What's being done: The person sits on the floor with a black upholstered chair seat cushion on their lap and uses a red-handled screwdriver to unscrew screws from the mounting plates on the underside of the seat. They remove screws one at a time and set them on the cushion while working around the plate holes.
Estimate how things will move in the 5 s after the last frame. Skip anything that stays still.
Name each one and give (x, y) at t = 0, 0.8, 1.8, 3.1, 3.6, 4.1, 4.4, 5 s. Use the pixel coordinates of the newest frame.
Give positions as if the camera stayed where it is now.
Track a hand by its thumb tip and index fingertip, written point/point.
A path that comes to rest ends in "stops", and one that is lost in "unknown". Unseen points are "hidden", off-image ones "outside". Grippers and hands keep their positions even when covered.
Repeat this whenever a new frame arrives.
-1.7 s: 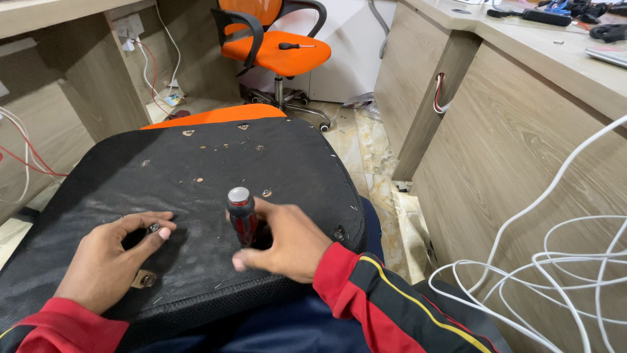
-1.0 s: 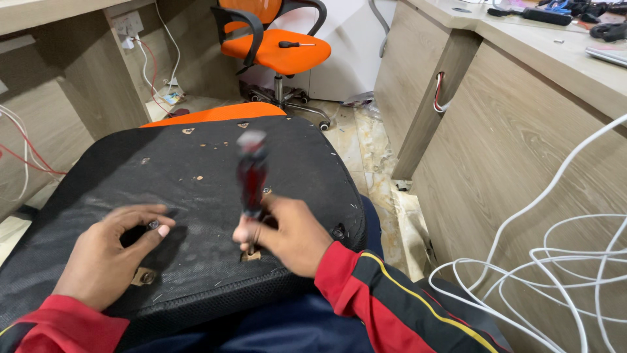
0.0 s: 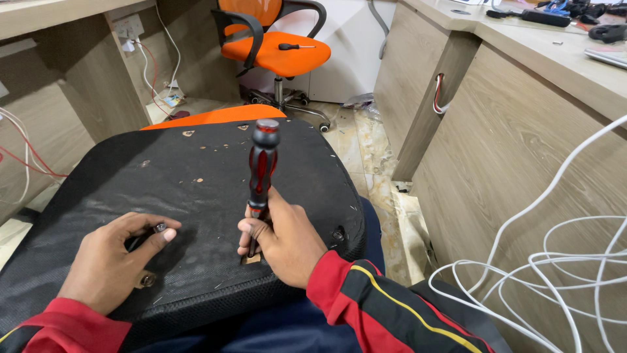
red and black screwdriver: (261, 181) (244, 187) (304, 176) (303, 174) (301, 162) (293, 163) (294, 161) (298, 164)
short metal screw: (160, 227) (161, 227) (230, 251) (244, 250) (245, 250) (250, 242) stops
left hand: (175, 232)/(175, 224) (175, 233)/(175, 224) (240, 258)/(236, 247) (251, 257)/(253, 239) (256, 258)/(253, 247) (260, 252)/(241, 246) (263, 253)/(241, 249) (263, 254)/(244, 252)
right hand: (243, 220)/(250, 215) (235, 227)/(244, 219) (273, 197)/(277, 190) (270, 197)/(275, 192) (270, 196)/(272, 189) (263, 201)/(266, 193) (265, 198)/(268, 187) (269, 196)/(274, 187)

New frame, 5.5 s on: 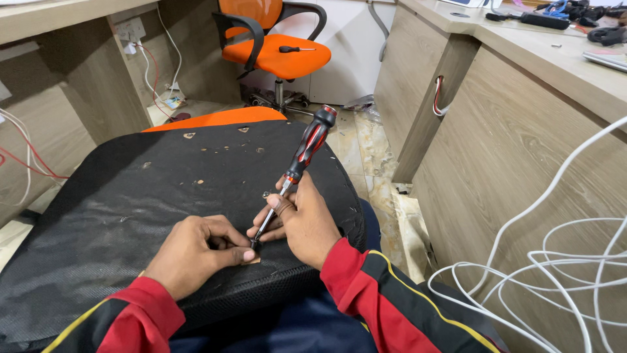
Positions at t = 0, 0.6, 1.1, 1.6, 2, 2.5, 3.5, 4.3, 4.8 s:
red and black screwdriver: (298, 167) (295, 164) (290, 162) (287, 161) (284, 162) (273, 161) (270, 160) (262, 160) (261, 162)
right hand: (273, 194)/(278, 187) (269, 195)/(274, 185) (267, 198)/(272, 191) (266, 198)/(275, 193) (263, 199)/(273, 192) (257, 207)/(255, 200) (254, 216)/(259, 206) (253, 213)/(252, 210) (252, 217)/(249, 212)

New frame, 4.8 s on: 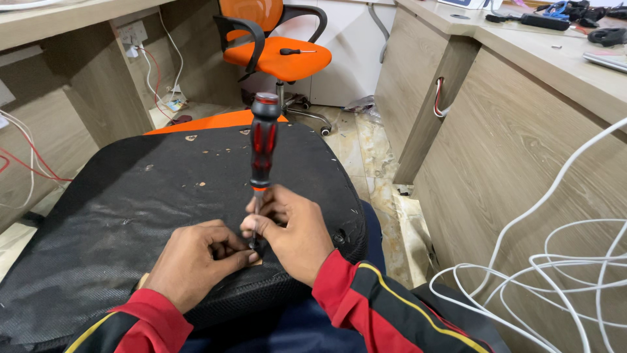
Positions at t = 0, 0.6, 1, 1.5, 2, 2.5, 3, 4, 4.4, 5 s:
red and black screwdriver: (261, 163) (246, 162) (252, 163) (241, 165) (254, 164) (246, 166) (264, 166) (242, 165) (242, 166) (252, 164)
right hand: (252, 218)/(249, 212) (249, 220)/(245, 213) (246, 225)/(244, 216) (246, 223)/(243, 217) (249, 220)/(239, 215) (247, 226)/(243, 218) (253, 222)/(241, 214) (245, 225)/(246, 217) stops

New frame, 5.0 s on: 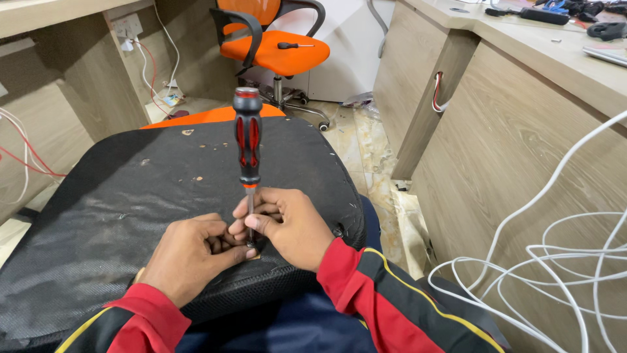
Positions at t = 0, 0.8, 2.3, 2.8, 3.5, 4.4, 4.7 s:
red and black screwdriver: (250, 160) (250, 165) (249, 164) (251, 162) (247, 159) (188, 160) (179, 160)
black seat cushion: (195, 210) (195, 210) (195, 210) (195, 210) (185, 212) (129, 220) (120, 222)
short metal screw: (251, 244) (256, 245) (253, 246) (251, 246) (182, 243) stops
left hand: (252, 250)/(233, 246) (253, 251)/(235, 244) (254, 252)/(238, 242) (254, 254)/(226, 250) (241, 255)/(223, 215) (199, 253)/(177, 220) (192, 251)/(171, 218)
right hand: (244, 220)/(236, 215) (245, 219)/(233, 214) (246, 223)/(233, 212) (248, 219)/(240, 215) (239, 216)/(234, 214) (187, 216)/(181, 217) (181, 215)/(173, 215)

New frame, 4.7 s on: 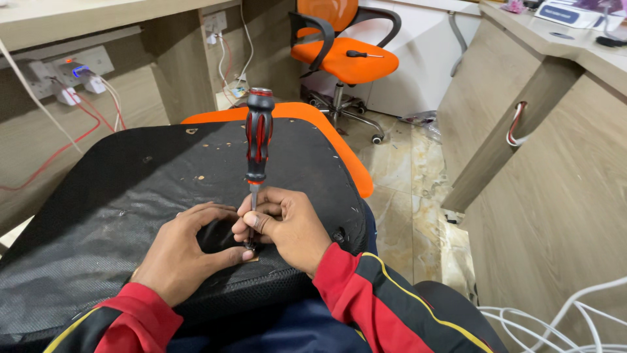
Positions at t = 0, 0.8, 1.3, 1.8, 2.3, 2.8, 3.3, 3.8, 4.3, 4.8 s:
red and black screwdriver: (257, 160) (254, 155) (244, 167) (326, 127) (341, 151) (369, 159) (365, 161) (333, 153) (305, 145) (292, 142)
black seat cushion: (197, 211) (190, 211) (192, 210) (193, 212) (195, 213) (238, 207) (233, 209) (204, 212) (178, 215) (164, 218)
left hand: (254, 251)/(238, 214) (244, 253)/(237, 232) (235, 239)/(231, 218) (74, 235)/(66, 260) (72, 248)/(78, 280) (127, 226)/(107, 225) (122, 236)/(92, 234) (85, 248)/(54, 266) (49, 267)/(12, 287) (32, 274)/outside
right hand: (249, 213)/(242, 212) (246, 212)/(240, 213) (233, 231)/(249, 225) (343, 155)/(340, 175) (353, 167)/(349, 187) (382, 180)/(378, 190) (378, 181)/(377, 194) (346, 171)/(347, 184) (321, 163)/(323, 175) (307, 157)/(310, 169)

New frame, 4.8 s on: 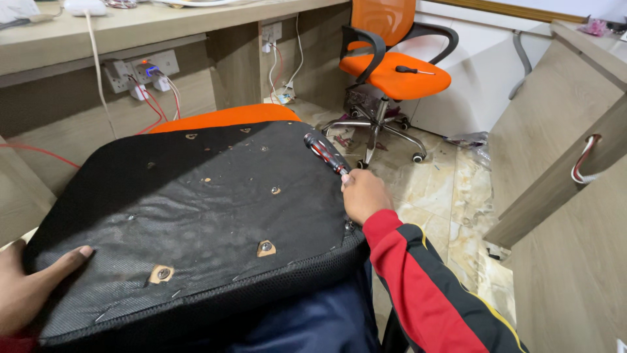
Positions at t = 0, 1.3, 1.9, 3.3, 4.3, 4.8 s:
red and black screwdriver: (332, 159) (302, 171) (301, 163) (297, 158) (318, 167) (309, 172)
black seat cushion: (202, 218) (204, 215) (209, 217) (214, 213) (220, 217) (221, 218)
left hand: (87, 251)/(44, 252) (244, 276)/(265, 251) (236, 275)/(262, 247) (236, 281)/(260, 246) (239, 302)/(266, 253) (235, 287)/(258, 257)
right hand: (346, 176)/(347, 189) (284, 204)/(276, 214) (282, 203)/(274, 213) (280, 203)/(273, 214) (293, 206)/(287, 212) (288, 218)/(282, 222)

